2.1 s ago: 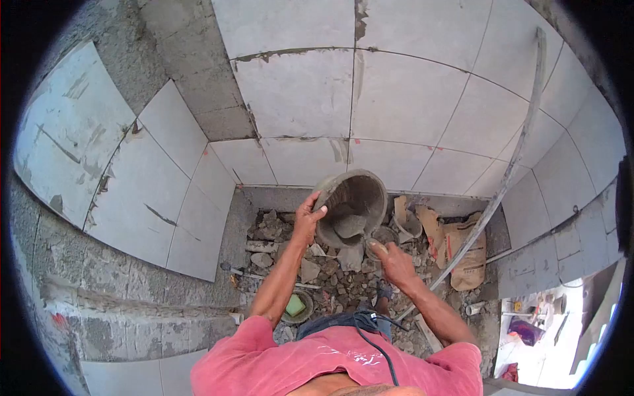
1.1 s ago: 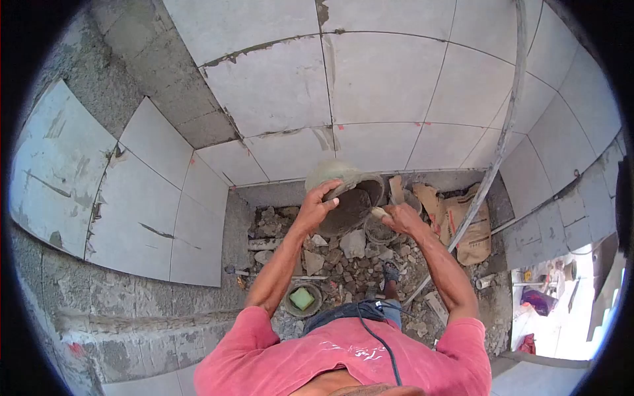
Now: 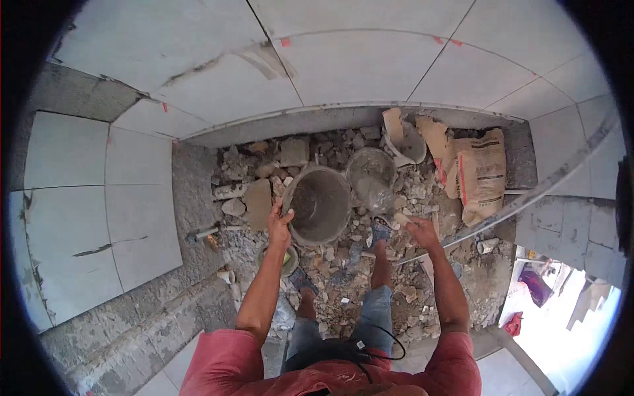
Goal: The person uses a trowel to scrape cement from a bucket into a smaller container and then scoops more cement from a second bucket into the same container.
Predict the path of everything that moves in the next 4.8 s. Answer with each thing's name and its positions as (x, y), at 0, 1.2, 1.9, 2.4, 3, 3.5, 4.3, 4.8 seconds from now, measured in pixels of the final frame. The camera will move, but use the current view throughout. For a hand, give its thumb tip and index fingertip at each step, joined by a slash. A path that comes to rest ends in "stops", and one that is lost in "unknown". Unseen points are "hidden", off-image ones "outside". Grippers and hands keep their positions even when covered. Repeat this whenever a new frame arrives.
grey cement-coated bucket: (317, 205) (320, 220) (318, 211) (304, 207) (297, 206) (289, 212) (278, 220) (270, 213)
wooden-handled trowel: (383, 203) (399, 211) (324, 236) (331, 232) (340, 223) (328, 219) (330, 237) (315, 232)
left hand: (292, 211)/(281, 198) (296, 230)/(289, 219) (287, 214)/(282, 195) (273, 211)/(270, 185) (257, 205)/(252, 175) (251, 211)/(247, 178) (236, 214)/(231, 180) (232, 211)/(227, 174)
right hand: (405, 224)/(408, 217) (400, 246)/(406, 228) (365, 262)/(348, 243) (373, 261)/(354, 240) (391, 262)/(369, 242) (381, 260)/(356, 241) (388, 275)/(363, 256) (369, 281)/(346, 262)

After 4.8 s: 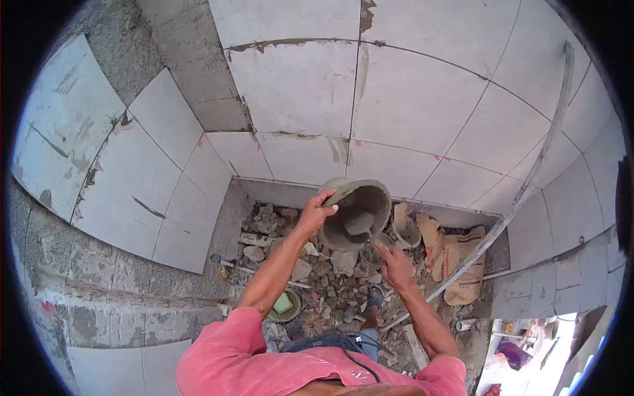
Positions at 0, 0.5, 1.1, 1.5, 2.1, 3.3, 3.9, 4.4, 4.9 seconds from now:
grey cement-coated bucket: (354, 214) (356, 220) (355, 213) (354, 215) (356, 213) (346, 235) (330, 264) (355, 252) (359, 241)
wooden-handled trowel: (368, 231) (375, 221) (371, 221) (368, 222) (374, 230) (360, 257) (384, 260) (381, 257) (399, 258)
left hand: (337, 208)/(339, 192) (340, 213)/(342, 196) (343, 210)/(342, 194) (343, 213)/(342, 196) (346, 212)/(346, 195) (325, 234)/(321, 222) (316, 265)/(309, 258) (337, 248)/(334, 241) (334, 234)/(335, 223)
right hand: (388, 264)/(380, 247) (392, 257)/(386, 239) (377, 261)/(377, 241) (372, 262)/(373, 242) (379, 266)/(380, 246) (381, 280)/(375, 277) (384, 274)/(390, 265) (391, 280)/(394, 269) (424, 263)/(416, 251)

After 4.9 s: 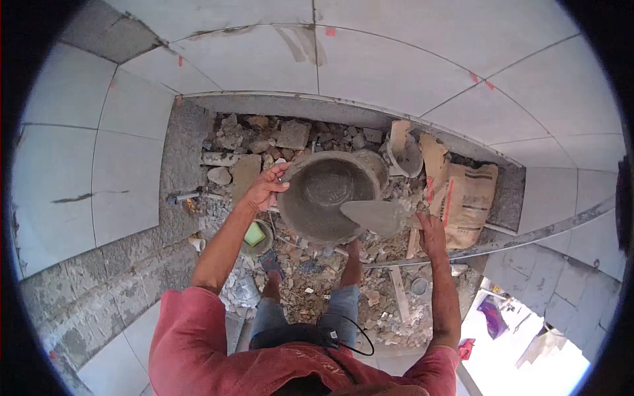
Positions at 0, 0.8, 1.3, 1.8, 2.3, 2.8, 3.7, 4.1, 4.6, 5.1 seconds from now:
grey cement-coated bucket: (329, 196) (214, 224) (211, 221) (206, 223) (232, 192) (273, 236) (299, 234) (305, 238) (309, 236) (304, 233)
wooden-handled trowel: (389, 218) (282, 240) (292, 219) (273, 244) (268, 251) (376, 197) (380, 185) (370, 185) (377, 192) (381, 177)
left hand: (287, 187)/(291, 165) (180, 225)/(183, 196) (190, 217)/(190, 191) (205, 230)/(205, 203) (218, 219)/(209, 194) (251, 248)/(243, 235) (278, 245)/(269, 231) (285, 248)/(275, 235) (288, 246)/(279, 233) (284, 243)/(275, 230)
right hand: (424, 232)/(417, 214) (332, 269)/(336, 252) (356, 278)/(348, 247) (306, 269)/(308, 249) (304, 285)/(299, 270) (371, 221)/(381, 210) (389, 199)/(390, 197) (370, 199)/(374, 195) (377, 201)/(382, 197) (385, 190)/(388, 184)

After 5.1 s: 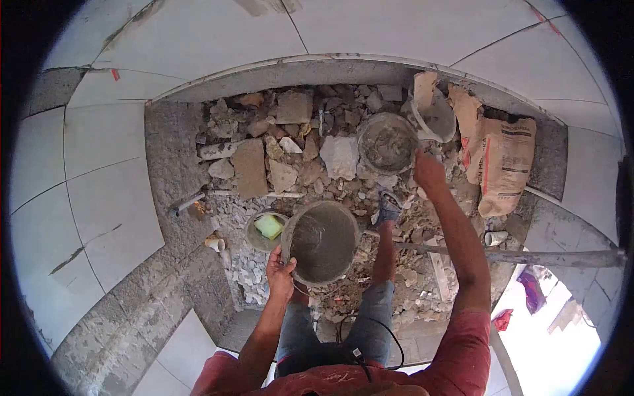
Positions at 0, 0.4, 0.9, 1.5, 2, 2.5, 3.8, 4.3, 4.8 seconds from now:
grey cement-coated bucket: (320, 243) (322, 245) (323, 237) (333, 238) (328, 238) (330, 236) (324, 228) (330, 235) (327, 222)
wooden-handled trowel: (411, 151) (397, 151) (400, 160) (403, 153) (394, 159) (389, 144) (406, 162) (394, 146) (417, 145)
left hand: (296, 261)/(283, 244) (298, 263)/(285, 247) (299, 256)/(287, 239) (307, 256)/(295, 239) (303, 255)/(293, 239) (306, 254)/(295, 239) (301, 246)/(290, 231) (307, 253)/(297, 238) (304, 242)/(294, 226)
right hand: (419, 168)/(422, 160) (398, 162)/(402, 160) (390, 183)/(396, 176) (410, 165)/(411, 161) (398, 180)/(401, 168) (389, 158)/(392, 158) (409, 176)/(412, 161) (388, 169)/(392, 152) (419, 160)/(423, 149)

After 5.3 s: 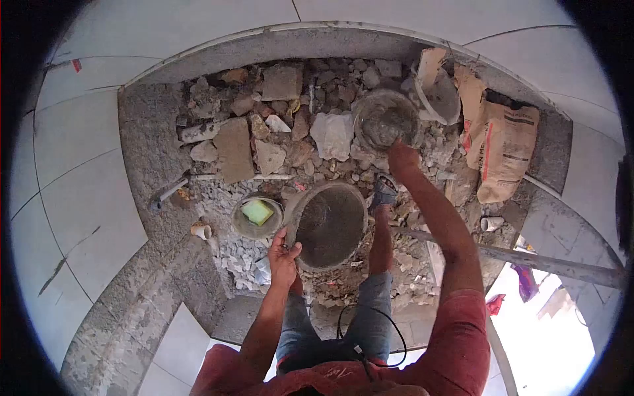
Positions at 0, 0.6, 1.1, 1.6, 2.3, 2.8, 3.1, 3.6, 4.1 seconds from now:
grey cement-coated bucket: (325, 226) (325, 225) (321, 226) (325, 229) (326, 224) (325, 217) (326, 217) (330, 215) (325, 211)
wooden-handled trowel: (398, 138) (387, 116) (423, 104) (397, 141) (397, 128) (398, 138) (396, 126) (410, 137) (399, 126)
left hand: (300, 246)/(288, 228) (302, 246)/(289, 228) (297, 248)/(285, 230) (300, 250)/(288, 231) (303, 244)/(290, 227) (297, 239)/(285, 222) (300, 239)/(288, 221) (303, 239)/(291, 219) (300, 233)/(288, 215)
right hand: (395, 154)/(399, 138) (385, 134)/(387, 127) (423, 127)/(424, 122) (409, 151)/(408, 136) (407, 133)/(398, 122) (417, 143)/(411, 137) (406, 131)/(406, 128) (422, 145)/(422, 139) (410, 118)/(410, 113)

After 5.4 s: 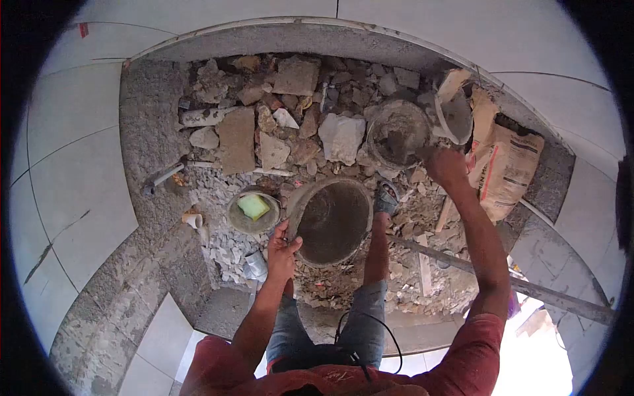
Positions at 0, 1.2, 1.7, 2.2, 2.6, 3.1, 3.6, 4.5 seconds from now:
grey cement-coated bucket: (329, 221) (339, 220) (339, 222) (338, 222) (334, 221) (338, 221) (338, 223) (314, 231)
wooden-handled trowel: (420, 153) (418, 145) (422, 158) (424, 143) (411, 153) (428, 147) (403, 144) (402, 137)
left hand: (301, 241)/(289, 221) (309, 241)/(297, 221) (312, 242)/(301, 221) (310, 243)/(298, 223) (306, 241)/(294, 222) (309, 242)/(297, 222) (310, 244)/(297, 224) (289, 253)/(277, 234)
right hand: (429, 162)/(432, 156) (425, 152)/(428, 149) (430, 164)/(428, 161) (432, 144)/(439, 139) (420, 157)/(422, 151) (436, 148)/(445, 145) (409, 153)/(416, 151) (412, 133)/(414, 132)

